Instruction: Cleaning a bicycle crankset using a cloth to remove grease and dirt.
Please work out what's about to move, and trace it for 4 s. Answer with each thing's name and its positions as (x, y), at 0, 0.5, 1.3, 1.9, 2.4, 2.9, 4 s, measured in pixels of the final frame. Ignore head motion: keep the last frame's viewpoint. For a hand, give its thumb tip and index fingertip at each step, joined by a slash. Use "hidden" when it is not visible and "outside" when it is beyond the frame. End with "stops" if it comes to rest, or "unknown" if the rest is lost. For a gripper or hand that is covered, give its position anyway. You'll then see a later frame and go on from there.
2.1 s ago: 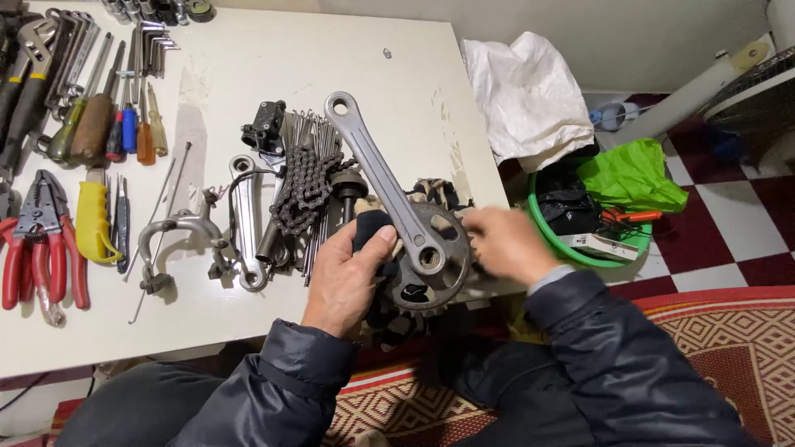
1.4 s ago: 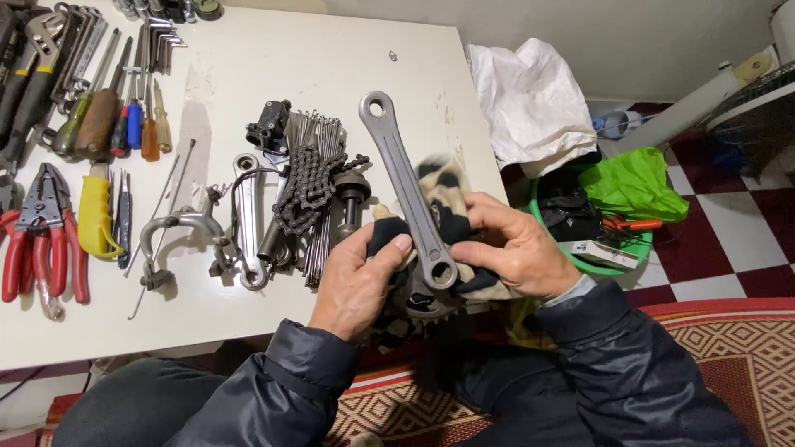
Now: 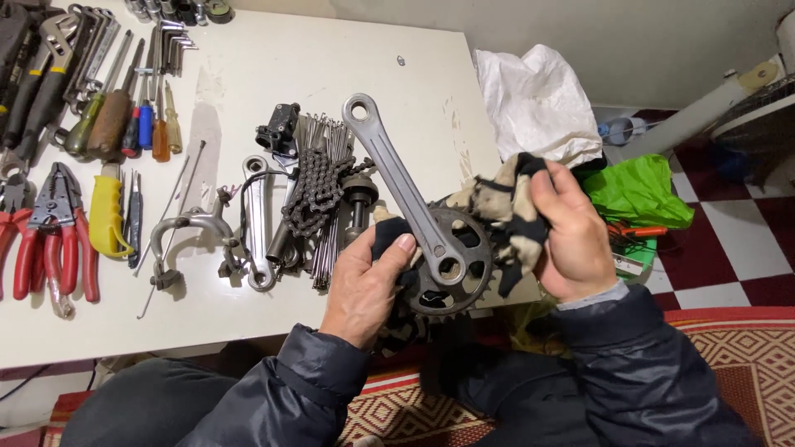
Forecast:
silver crankset with chainring: (427, 232) (432, 228) (425, 224) (427, 223) (410, 219) stops
black and beige striped rag: (390, 240) (396, 235) (395, 244) (396, 244) (385, 244) (398, 252) (398, 255)
black and beige striped rag: (507, 217) (499, 215) (507, 222) (505, 229) (496, 231) (520, 225) (505, 212)
left hand: (412, 237)/(413, 238) (425, 228)/(428, 229) (421, 230)/(421, 232) (420, 230)/(421, 229) (406, 219)/(409, 221) (419, 233)/(414, 232) (413, 229)/(406, 229)
right hand: (537, 167)/(522, 156) (495, 200)/(507, 175) (510, 193)/(524, 185) (495, 195)/(520, 181) (479, 223)/(499, 191) (529, 184)/(539, 181) (483, 217)/(503, 171)

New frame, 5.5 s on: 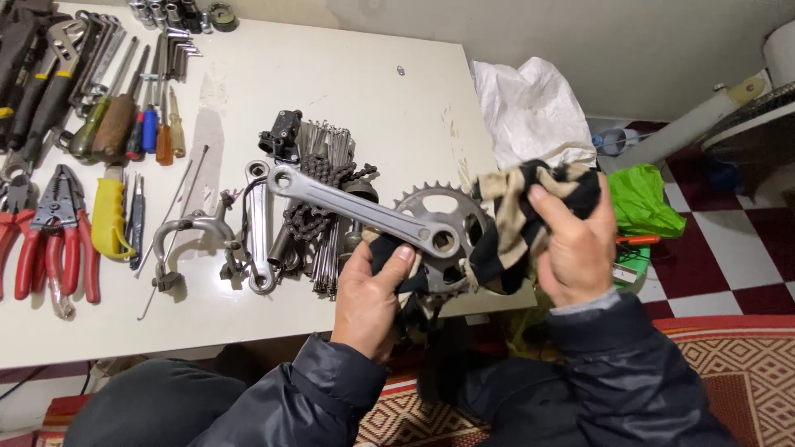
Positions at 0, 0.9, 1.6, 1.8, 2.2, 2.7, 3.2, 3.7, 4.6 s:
silver crankset with chainring: (407, 226) (404, 233) (398, 227) (402, 228) (412, 233) (410, 233) (412, 239) (407, 228) (422, 237)
black and beige striped rag: (393, 261) (400, 275) (409, 274) (412, 275) (402, 265) (395, 263) (397, 267) (391, 260) (401, 261)
black and beige striped rag: (522, 217) (489, 245) (512, 230) (515, 219) (513, 221) (513, 233) (505, 226) (508, 242) (516, 232)
left hand: (407, 244)/(401, 243) (415, 246)/(403, 245) (401, 250)/(393, 257) (407, 244)/(398, 255) (406, 258)/(399, 263) (410, 242)/(402, 238) (422, 245)/(406, 254) (410, 242)/(400, 234) (426, 247)/(417, 231)
right hand: (523, 190)/(552, 171) (468, 240)/(491, 219) (517, 180)/(543, 171) (502, 196)/(523, 174) (496, 203)/(510, 192) (488, 221)/(505, 198) (487, 205)/(504, 185) (492, 228)/(514, 201) (497, 225)/(518, 187)

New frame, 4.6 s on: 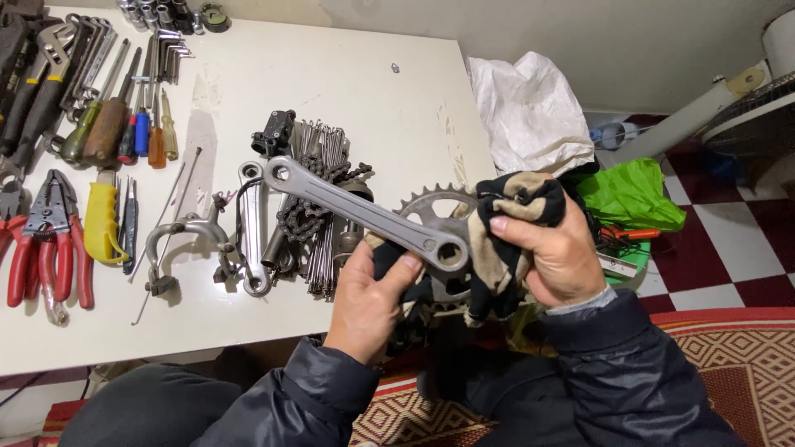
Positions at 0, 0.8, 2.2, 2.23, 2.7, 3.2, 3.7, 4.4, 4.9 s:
silver crankset with chainring: (414, 236) (387, 220) (407, 232) (407, 231) (419, 234) (407, 232) (393, 223) (395, 226) (400, 227)
black and beige striped rag: (393, 261) (371, 250) (388, 260) (387, 259) (397, 261) (387, 260) (380, 259) (382, 259) (388, 261)
black and beige striped rag: (509, 230) (502, 242) (512, 212) (519, 211) (509, 205) (499, 217) (503, 215) (480, 245) (486, 229)
left hand: (418, 246)/(409, 231) (390, 226)/(382, 217) (405, 241)/(396, 235) (405, 242)/(397, 235) (422, 250)/(413, 239) (411, 245)/(400, 236) (392, 232)/(384, 227) (397, 237)/(388, 230) (405, 239)/(396, 239)
right hand: (489, 223)/(510, 184) (473, 235)/(497, 204) (526, 177)/(530, 173) (528, 177)/(525, 169) (495, 190)/(507, 173) (483, 214)/(498, 183) (522, 206)/(515, 188) (462, 230)/(469, 218) (469, 214)/(479, 204)

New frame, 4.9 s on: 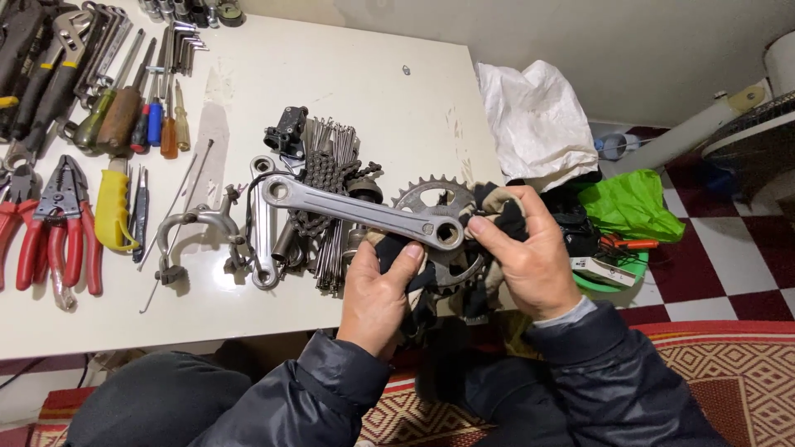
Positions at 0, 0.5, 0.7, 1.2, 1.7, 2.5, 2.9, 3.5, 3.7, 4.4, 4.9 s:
silver crankset with chainring: (412, 225) (470, 214) (487, 229) (487, 238) (499, 255) (509, 235) (510, 232) (502, 232) (507, 234) (504, 227) (494, 214)
black and beige striped rag: (400, 258) (410, 261) (371, 213) (428, 217) (435, 264) (431, 338) (439, 343) (440, 342) (448, 345) stops
black and beige striped rag: (497, 230) (551, 215) (559, 212) (554, 214) (562, 215) (620, 191) (561, 198) (552, 199) (554, 198) (573, 192) (575, 189)
left hand: (418, 237)/(408, 237) (396, 275)/(408, 248) (395, 218)/(368, 166) (424, 202)/(418, 188) (454, 268)/(447, 256) (483, 287)/(462, 299) (476, 289)/(467, 297) (473, 288)/(462, 289) (483, 294)/(469, 296) (478, 291)/(469, 288) (472, 281)/(468, 282)
right hand: (481, 215)/(491, 205) (527, 200)/(548, 192) (535, 203)/(553, 199) (527, 207)/(543, 196) (536, 214)/(555, 204) (665, 162)/(650, 142) (542, 200)/(556, 174) (531, 208)/(545, 188) (532, 197)/(554, 195) (553, 191)/(571, 178) (567, 197)/(561, 171)

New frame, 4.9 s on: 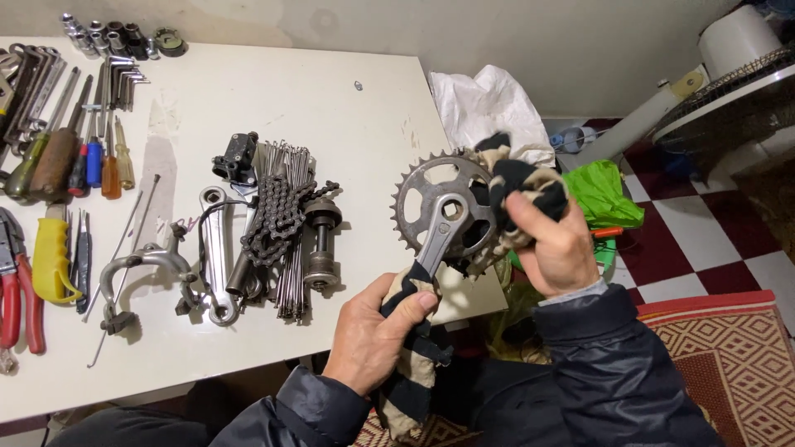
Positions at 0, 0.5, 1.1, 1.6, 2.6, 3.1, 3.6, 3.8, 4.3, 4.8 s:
black and beige striped rag: (412, 360) (419, 368) (421, 367) (412, 362) (420, 366) (426, 367) (427, 367) (428, 367) (421, 368) (422, 370)
black and beige striped rag: (519, 192) (497, 203) (501, 204) (516, 215) (510, 214) (508, 213) (505, 213) (507, 214) (514, 212) (498, 221)
left hand: (429, 294)/(427, 295) (438, 301)/(434, 301) (439, 303)/(431, 306) (426, 298)/(426, 296) (429, 301)/(427, 304) (437, 305)/(438, 298) (436, 306)/(436, 306) (445, 311)/(441, 288) stops
right hand: (511, 202)/(506, 176) (476, 202)/(487, 191) (479, 207)/(490, 201) (506, 196)/(507, 177) (499, 203)/(504, 178) (492, 207)/(505, 184) (493, 205)/(508, 186) (493, 205)/(507, 186) (509, 188)/(516, 179) (475, 210)/(489, 196)

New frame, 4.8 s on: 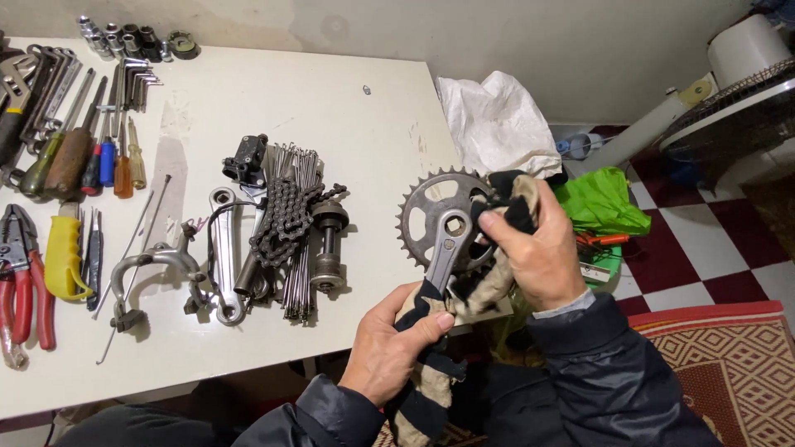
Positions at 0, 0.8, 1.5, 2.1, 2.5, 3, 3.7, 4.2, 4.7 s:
black and beige striped rag: (507, 226) (498, 221) (485, 218) (492, 212) (487, 269) (499, 236) (511, 238) (517, 223) (507, 220)
right hand: (484, 215)/(498, 201) (484, 232)/(483, 203) (484, 217)/(478, 189) (487, 216)/(483, 194) (485, 242)/(481, 240) (494, 208)/(494, 193) (498, 200)/(509, 205) (544, 171)/(529, 169) (500, 190)/(510, 182)

